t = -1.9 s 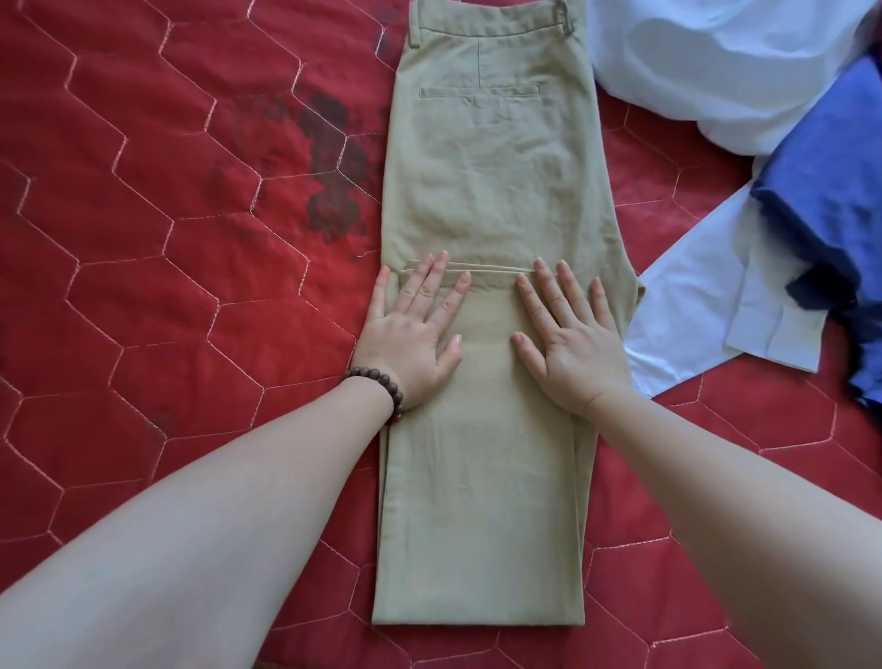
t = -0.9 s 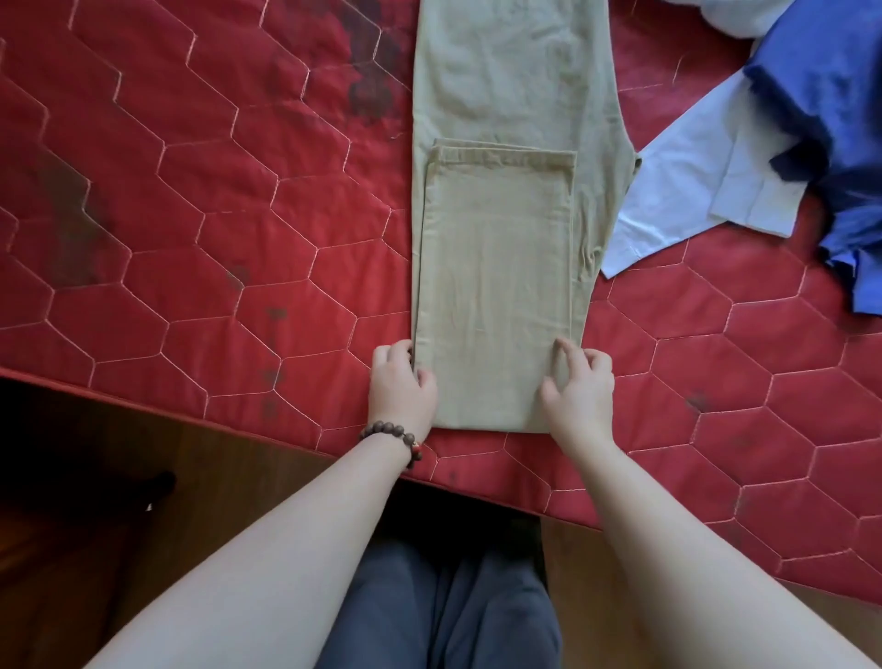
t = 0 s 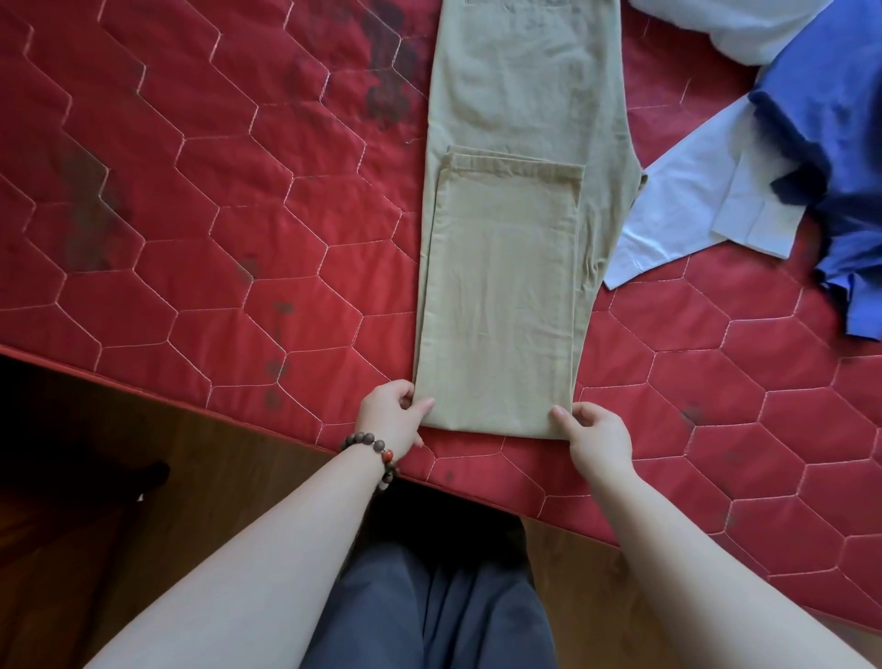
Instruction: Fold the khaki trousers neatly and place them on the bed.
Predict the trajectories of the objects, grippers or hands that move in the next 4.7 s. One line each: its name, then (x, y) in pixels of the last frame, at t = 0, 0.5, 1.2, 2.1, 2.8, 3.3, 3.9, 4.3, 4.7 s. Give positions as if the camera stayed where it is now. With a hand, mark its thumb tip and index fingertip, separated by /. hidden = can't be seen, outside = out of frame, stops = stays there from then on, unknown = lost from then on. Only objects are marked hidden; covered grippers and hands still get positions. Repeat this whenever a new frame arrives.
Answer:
khaki trousers: (515, 196) (514, 209) (515, 218) (513, 221) (516, 209) (520, 203) (522, 158) (509, 176) (492, 187)
left hand: (426, 398)/(415, 412) (421, 421)/(417, 427) (453, 415)/(463, 376) (427, 422)/(423, 373) (400, 321)/(417, 279) (424, 230)/(482, 217) (453, 200)/(446, 239) (456, 220)/(437, 253) (427, 239)/(430, 256)
right hand: (554, 405)/(553, 417) (556, 427)/(555, 438) (517, 412)/(521, 372) (535, 430)/(545, 380) (624, 348)/(614, 298) (586, 288)/(529, 274) (568, 185)/(563, 223) (562, 232)/(553, 236) (551, 234)/(545, 228)

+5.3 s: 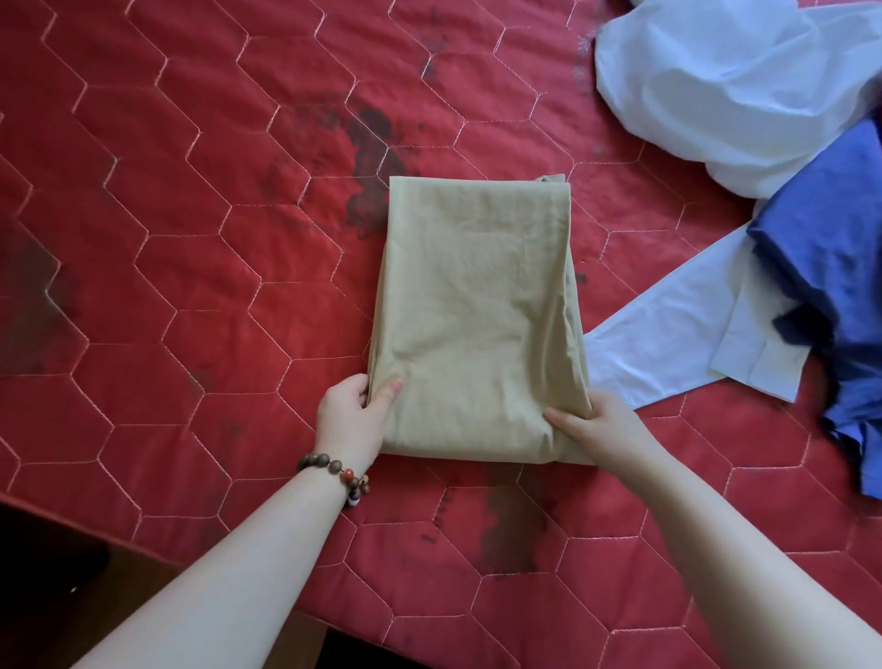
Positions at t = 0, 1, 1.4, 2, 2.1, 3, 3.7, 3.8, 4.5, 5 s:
left hand: (397, 379)/(381, 407) (408, 322)/(387, 348) (395, 288)/(380, 310) (455, 441)/(452, 379) (443, 428)/(444, 369) (455, 305)/(439, 250) (378, 424)/(386, 369) (377, 449)/(375, 384) (389, 429)/(367, 404) (383, 431)/(368, 435)
right hand: (544, 409)/(540, 410) (542, 319)/(559, 337) (549, 282)/(555, 299) (464, 401)/(466, 351) (483, 401)/(491, 349) (488, 245)/(497, 201) (430, 435)/(444, 373) (423, 461)/(437, 391) (448, 430)/(443, 391) (451, 438)/(441, 391)

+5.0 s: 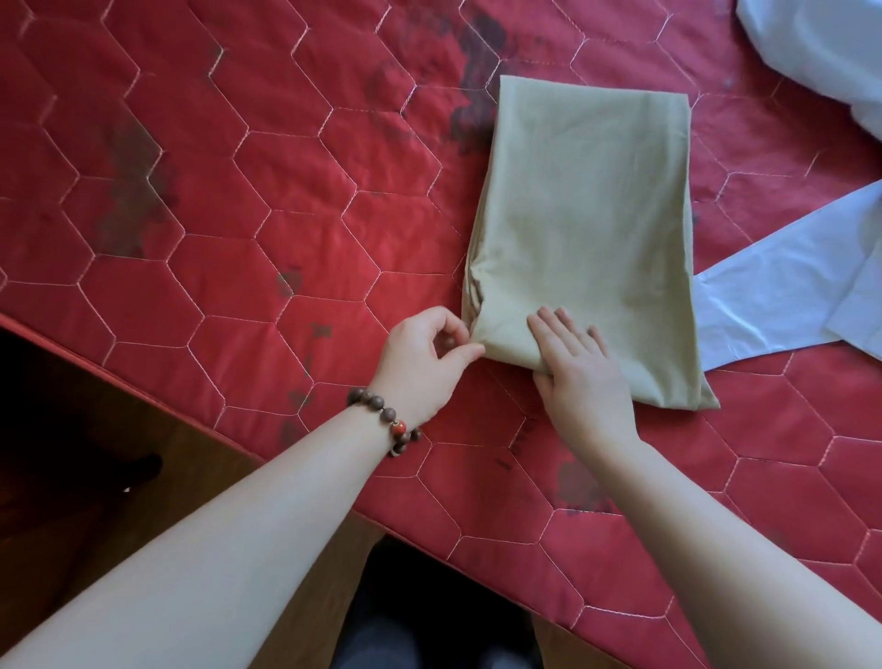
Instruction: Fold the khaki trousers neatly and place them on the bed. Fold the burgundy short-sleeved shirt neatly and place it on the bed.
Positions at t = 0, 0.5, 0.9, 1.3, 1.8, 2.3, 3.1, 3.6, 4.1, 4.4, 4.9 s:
khaki trousers: (586, 241) (567, 242) (550, 252) (481, 271) (477, 282) (503, 321) (880, 587) (864, 595) (853, 595) outside outside
left hand: (481, 343)/(466, 345) (466, 349)/(450, 347) (468, 320)/(449, 325) (353, 261)/(312, 242) (428, 352)/(387, 301) (400, 317)/(403, 248) outside outside outside outside outside
right hand: (539, 366)/(534, 318) (578, 383)/(594, 333) (637, 381)/(669, 334) (492, 383)/(516, 332) (573, 197)/(582, 127) (651, 321)/(662, 264) outside outside outside outside outside

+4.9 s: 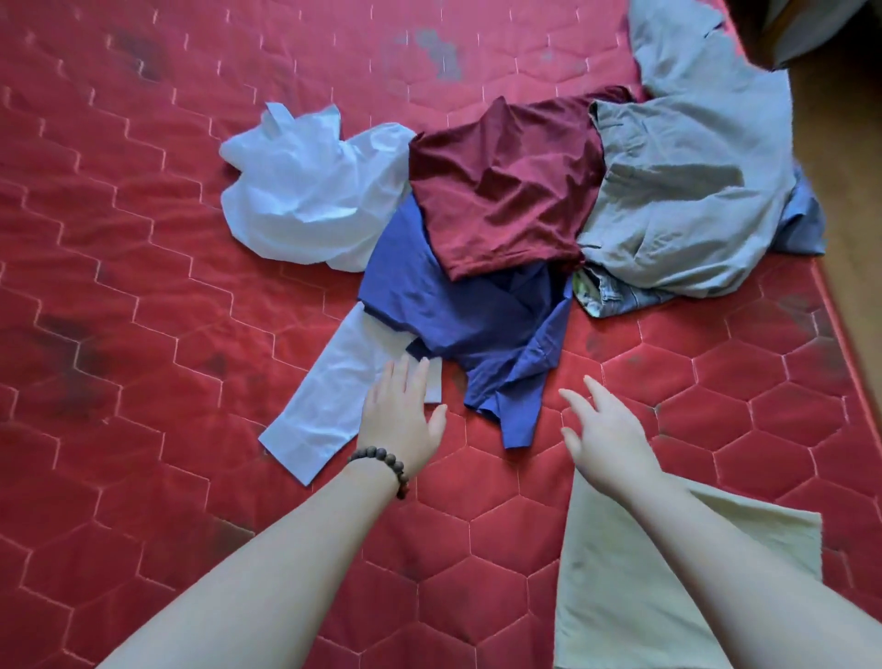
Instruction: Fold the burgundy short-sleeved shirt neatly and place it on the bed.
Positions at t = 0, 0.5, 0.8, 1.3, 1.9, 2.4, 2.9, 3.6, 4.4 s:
burgundy short-sleeved shirt: (507, 182) (501, 180) (512, 180) (529, 186) (406, 220) outside hidden hidden hidden
left hand: (440, 403)/(418, 355) (478, 292)/(455, 249) (510, 276)/(500, 218) (465, 187)/(476, 199) unknown
right hand: (564, 426)/(565, 386) (532, 239)/(535, 230) (524, 250)/(516, 250) (503, 243)/(513, 207) outside unknown

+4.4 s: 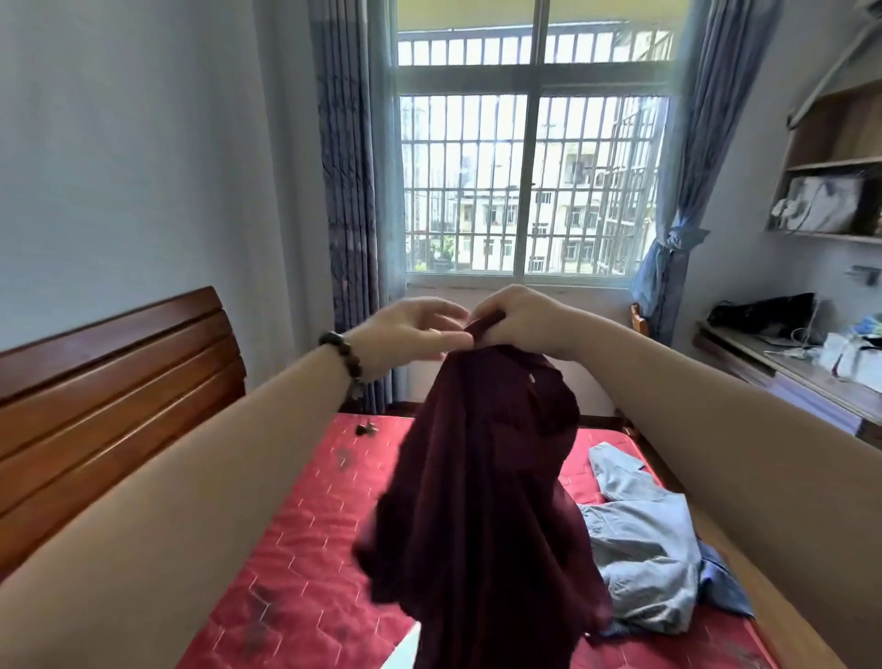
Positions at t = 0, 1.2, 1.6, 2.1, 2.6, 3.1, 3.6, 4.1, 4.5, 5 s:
burgundy short-sleeved shirt: (485, 510) (448, 462) (444, 450) (445, 477) (435, 468) (485, 494) (521, 512) (492, 515) (506, 504) (492, 509)
left hand: (465, 343)/(467, 329) (372, 285)/(369, 316) (351, 295)/(354, 295) (366, 327)/(366, 346) (352, 355)/(361, 366) (444, 383)/(427, 403) (441, 387)/(452, 382) (450, 398)/(455, 404) (441, 432)/(449, 428) (435, 389)/(445, 379)
right hand: (469, 345)/(468, 343) (510, 329)/(510, 326) (531, 266)/(526, 283) (516, 319)/(516, 334) (497, 324)/(497, 333) (484, 343)/(484, 348) (555, 363)/(550, 365) (563, 347)/(556, 351) (555, 340)/(550, 340) (575, 356)/(567, 358)

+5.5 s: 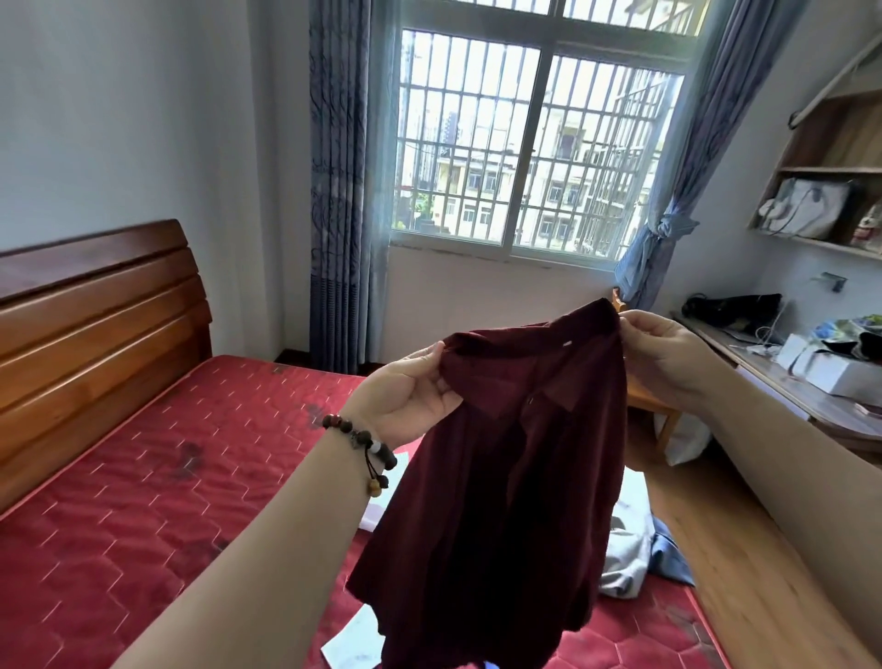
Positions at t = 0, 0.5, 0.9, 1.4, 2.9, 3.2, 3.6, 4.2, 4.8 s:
burgundy short-sleeved shirt: (503, 497) (526, 475) (571, 468) (516, 464) (501, 453) (518, 445) (524, 441) (515, 449) (504, 448)
left hand: (449, 347)/(468, 343) (478, 387)/(480, 383) (524, 395)/(541, 391) (490, 309)/(489, 316) (502, 306)/(487, 298) (468, 256)/(469, 281) (469, 273)/(475, 278) (455, 320)/(468, 331) (471, 285)/(488, 288)
right hand: (615, 322)/(605, 325) (604, 279)/(597, 282) (633, 272)/(625, 275) (640, 294)/(638, 302) (600, 277)/(596, 312) (616, 289)/(606, 291) (630, 273)/(610, 274) (626, 289)/(610, 291) (628, 278)/(613, 281)

